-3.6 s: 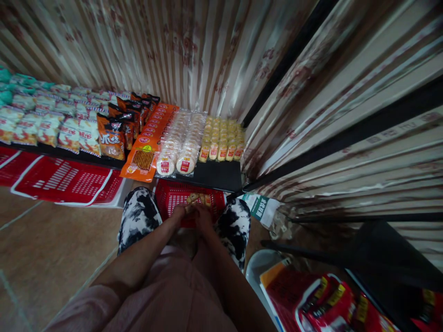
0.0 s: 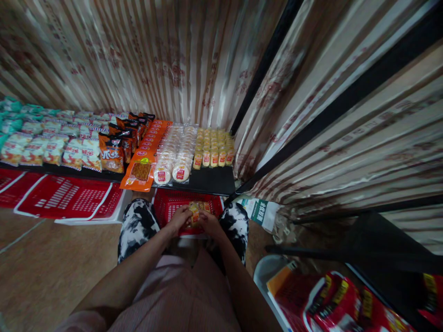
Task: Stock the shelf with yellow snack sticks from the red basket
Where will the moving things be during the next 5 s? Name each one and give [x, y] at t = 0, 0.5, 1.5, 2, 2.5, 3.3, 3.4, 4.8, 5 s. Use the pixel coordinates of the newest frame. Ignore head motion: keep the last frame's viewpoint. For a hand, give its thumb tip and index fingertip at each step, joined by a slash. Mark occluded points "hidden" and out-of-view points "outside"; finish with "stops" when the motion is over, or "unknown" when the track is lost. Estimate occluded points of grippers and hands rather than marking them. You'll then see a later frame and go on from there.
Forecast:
yellow snack stick pack: [195, 216] [202, 206] [212, 177] [209, 167] [208, 162] stops
left hand: [194, 213]/[194, 212] [200, 208]/[198, 202] [207, 189]/[209, 180] [206, 183]/[210, 175] [207, 179]/[210, 172] [205, 178]/[210, 171] [205, 178]/[210, 171] [202, 196]/[210, 186] [202, 198]/[210, 186]
right hand: [198, 219]/[195, 215] [205, 212]/[201, 208] [214, 183]/[213, 179] [213, 173]/[212, 170] [211, 168]/[211, 165] [212, 171]/[210, 169] [211, 172]/[209, 169] [210, 187]/[203, 184] [210, 187]/[203, 184]

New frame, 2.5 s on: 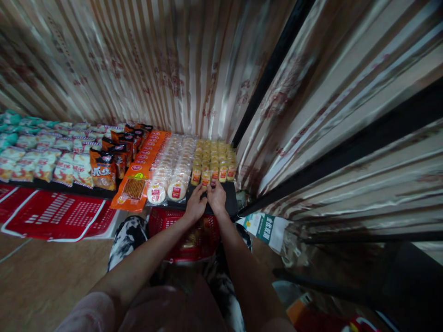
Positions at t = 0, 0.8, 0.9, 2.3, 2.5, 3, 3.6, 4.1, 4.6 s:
left hand: [204, 199]/[209, 190] [202, 197]/[208, 189] [202, 197]/[209, 189] [199, 218]/[208, 206] [199, 220]/[208, 206] [199, 223]/[208, 207] [200, 203]/[210, 196] [211, 153]/[210, 145] [215, 150]/[216, 144]
right hand: [209, 185]/[210, 181] [210, 189]/[209, 186] [210, 189]/[208, 186] [208, 208]/[201, 203] [208, 208]/[201, 203] [208, 208]/[201, 203] [217, 191]/[213, 185] [219, 147]/[224, 140] [219, 146]/[221, 141]

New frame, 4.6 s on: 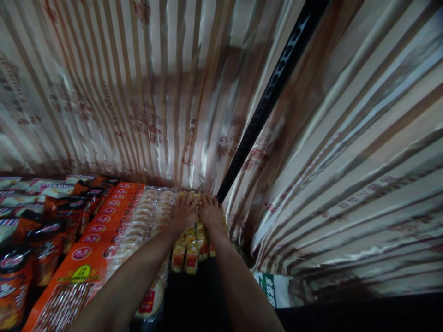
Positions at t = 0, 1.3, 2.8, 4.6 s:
left hand: [196, 208]/[197, 199] [200, 209]/[199, 200] [207, 207]/[206, 200] unknown
right hand: [201, 204]/[203, 196] [207, 206]/[207, 200] [214, 242]/[226, 229] unknown

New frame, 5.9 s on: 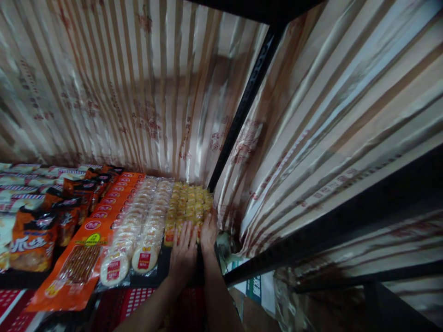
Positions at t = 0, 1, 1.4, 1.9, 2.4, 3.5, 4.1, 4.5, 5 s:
left hand: [195, 244]/[196, 227] [198, 237]/[201, 223] stops
right hand: [210, 214]/[213, 207] [212, 203]/[213, 201] [210, 204]/[210, 198] [209, 198]/[211, 196] [210, 198]/[208, 196] [204, 197]/[208, 191] [202, 198]/[207, 193] [202, 195]/[205, 192] [203, 193]/[201, 190]

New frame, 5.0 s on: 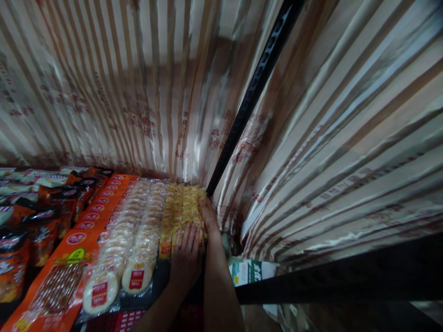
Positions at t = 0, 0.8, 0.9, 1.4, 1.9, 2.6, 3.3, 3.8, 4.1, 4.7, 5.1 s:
left hand: [201, 248]/[200, 231] [199, 248]/[200, 231] [199, 248]/[200, 231] [200, 249]/[200, 232] [200, 248]/[200, 231] [198, 248]/[200, 231] [198, 248]/[199, 232] [199, 250]/[201, 233] [199, 263]/[201, 244] [197, 280]/[197, 259] [196, 277]/[195, 256]
right hand: [202, 197]/[200, 193] [202, 195]/[203, 194] [203, 195]/[204, 193] [204, 198]/[206, 196] [208, 198]/[207, 195] [209, 214]/[209, 208] [208, 220]/[209, 213] [210, 231]/[211, 221] [213, 231]/[212, 222] [214, 228]/[212, 220] [212, 226]/[209, 219]

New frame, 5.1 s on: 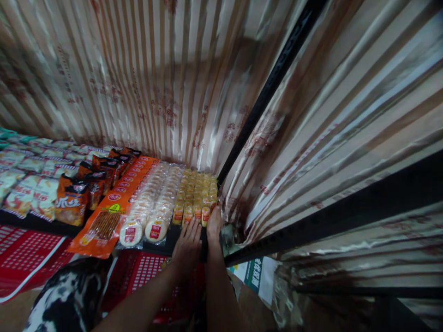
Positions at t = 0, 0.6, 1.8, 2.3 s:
left hand: [201, 241]/[201, 227] [187, 242]/[192, 230] [129, 242]/[134, 226] [131, 241]/[134, 225]
right hand: [219, 207]/[217, 203] [197, 218]/[201, 206] [157, 235]/[163, 219] [159, 234]/[165, 219]

